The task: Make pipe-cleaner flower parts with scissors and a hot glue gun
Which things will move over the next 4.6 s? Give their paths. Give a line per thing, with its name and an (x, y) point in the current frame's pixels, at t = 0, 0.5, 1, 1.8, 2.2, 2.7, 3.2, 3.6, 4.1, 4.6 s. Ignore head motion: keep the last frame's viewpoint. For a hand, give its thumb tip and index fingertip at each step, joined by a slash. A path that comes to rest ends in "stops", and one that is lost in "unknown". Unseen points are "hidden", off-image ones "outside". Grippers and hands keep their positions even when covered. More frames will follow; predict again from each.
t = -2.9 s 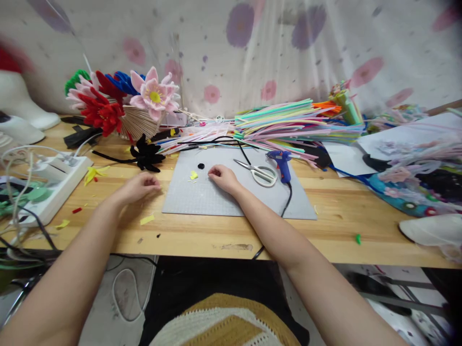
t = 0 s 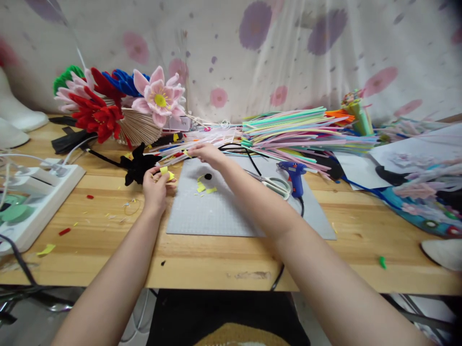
bunch of yellow strips: (167, 174) (200, 180) (232, 188) (225, 188) (230, 190) (229, 195) (230, 194) (230, 196) (220, 189) (219, 189)
left hand: (170, 172)/(160, 169) (205, 180)/(196, 169) (230, 195)/(226, 183) (222, 187)/(213, 178) (227, 187)/(219, 180) (226, 190)/(218, 176) (225, 187)/(217, 174) (225, 185)/(217, 175) (216, 180)/(204, 173) (215, 180)/(202, 173)
right hand: (187, 154)/(187, 156) (212, 174)/(209, 169) (240, 176)/(239, 172) (231, 187)/(229, 180) (226, 184)/(227, 179) (225, 185)/(226, 180) (225, 184)/(226, 178) (224, 183)/(225, 177) (226, 195)/(223, 182) (226, 196)/(220, 187)

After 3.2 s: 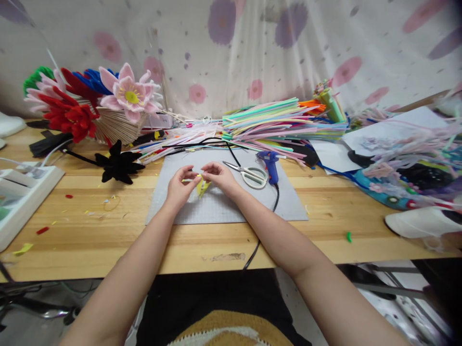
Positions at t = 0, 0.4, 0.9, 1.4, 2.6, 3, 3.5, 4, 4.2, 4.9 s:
bunch of yellow strips: (201, 184) (202, 185) (191, 179) (191, 179) (204, 183) (206, 184) (202, 180) stops
left hand: (202, 178)/(195, 168) (201, 177)/(194, 169) (192, 172)/(182, 167) (190, 172)/(179, 167) (202, 178)/(191, 173) (207, 180)/(194, 173) (200, 174)/(187, 170) (199, 170)/(194, 173) (198, 169)/(194, 174) (203, 170)/(201, 173)
right hand: (201, 175)/(203, 171) (201, 175)/(202, 170) (206, 187)/(203, 175) (205, 188)/(199, 179) (206, 176)/(207, 169) (204, 173)/(206, 168) (203, 174)/(206, 168) (202, 174)/(207, 175) stops

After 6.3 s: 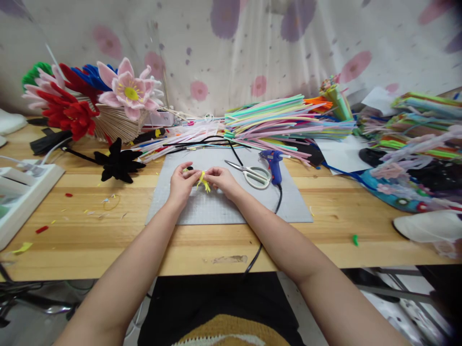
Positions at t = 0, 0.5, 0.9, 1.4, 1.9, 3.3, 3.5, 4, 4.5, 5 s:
left hand: (203, 172)/(192, 163) (200, 170)/(186, 165) (203, 176)/(200, 162) (206, 182)/(205, 166) (204, 174)/(199, 165) (203, 170)/(201, 170) (203, 171)/(200, 171) stops

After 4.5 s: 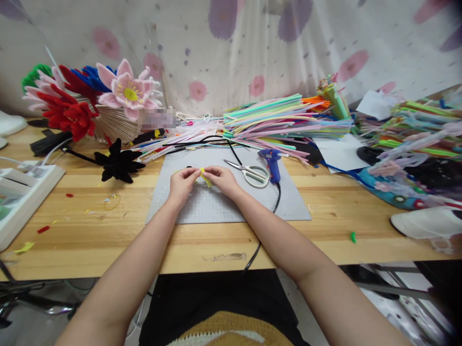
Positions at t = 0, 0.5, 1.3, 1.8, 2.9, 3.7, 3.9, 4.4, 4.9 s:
white-handled scissors: (249, 174) (249, 174) (244, 171) (237, 163) (214, 179) (193, 170) (181, 167) (191, 158) (192, 159)
bunch of yellow strips: (204, 174) (203, 173) (195, 168) (196, 168) (196, 171) (178, 166) (167, 165) (188, 168) (187, 169)
left hand: (203, 171)/(201, 171) (205, 172)/(201, 172) (194, 166)/(191, 166) (193, 168)/(190, 168) (193, 168)/(190, 168) (171, 162)/(170, 161) (160, 164)/(158, 164) (189, 168)/(184, 169) (187, 166)/(183, 168)
right hand: (203, 174)/(200, 174) (203, 175)/(203, 178) (257, 174)/(255, 174) (239, 176)/(240, 166) (212, 189)/(221, 182) (191, 178)/(205, 173) (181, 173)/(194, 167) (184, 170)/(191, 164) (189, 170)/(193, 166)

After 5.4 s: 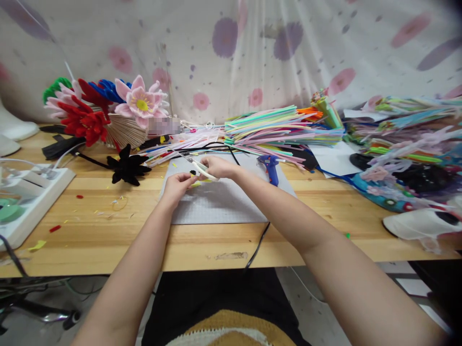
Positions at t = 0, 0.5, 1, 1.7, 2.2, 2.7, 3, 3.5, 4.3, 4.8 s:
white-handled scissors: (200, 169) (206, 152) (198, 180) (189, 182) (190, 178) (182, 176) (177, 177) (185, 156) (203, 158) (200, 168)
bunch of yellow strips: (197, 177) (187, 167) (166, 163) (171, 166) (172, 165) (162, 167) (157, 166) (168, 166) (190, 169) (183, 170)
left hand: (200, 177)/(195, 179) (182, 167)/(179, 170) (163, 168)/(165, 167) (170, 170)/(171, 170) (168, 169)/(169, 170) (159, 171)/(159, 170) (154, 172)/(153, 172) (165, 165)/(161, 171) (190, 169)/(189, 170) (189, 171)/(189, 171)
right hand: (200, 180)/(201, 175) (200, 167)/(206, 163) (193, 192)/(205, 183) (182, 193)/(195, 185) (178, 182)/(195, 189) (169, 181)/(188, 187) (166, 182)/(182, 186) (171, 166)/(184, 169) (193, 173)/(199, 167) (186, 173)/(195, 175)

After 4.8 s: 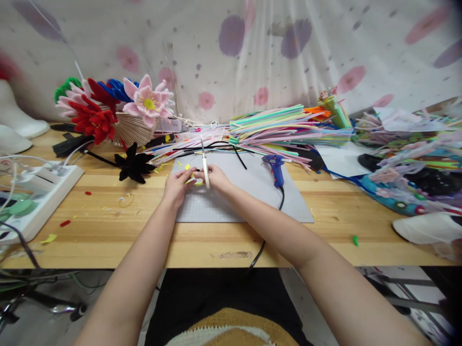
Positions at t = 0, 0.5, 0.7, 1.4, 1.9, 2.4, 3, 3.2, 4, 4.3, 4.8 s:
white-handled scissors: (205, 166) (236, 179) (235, 183) (235, 182) (235, 182) (233, 182) (231, 180) (236, 168) (232, 171) (230, 165) (222, 159)
bunch of yellow strips: (188, 168) (198, 175) (199, 176) (199, 176) (200, 176) (201, 177) (203, 177) (203, 176) (204, 177) (193, 168) (169, 164)
left hand: (195, 169)/(195, 170) (202, 179)/(202, 180) (202, 179)/(202, 181) (202, 180)/(203, 181) (203, 180)/(204, 181) (206, 181)/(206, 182) (208, 181)/(206, 183) (208, 181)/(207, 182) (204, 179)/(204, 178) (198, 170)/(199, 172) (175, 164)/(174, 165)
right hand: (192, 171)/(200, 173) (235, 175)/(235, 194) (239, 177)/(235, 198) (240, 177)/(235, 197) (240, 176)/(237, 197) (239, 177)/(236, 199) (238, 172)/(236, 191) (242, 163)/(237, 180) (228, 176)/(232, 181) (233, 171)/(235, 168) (232, 159)/(228, 155)

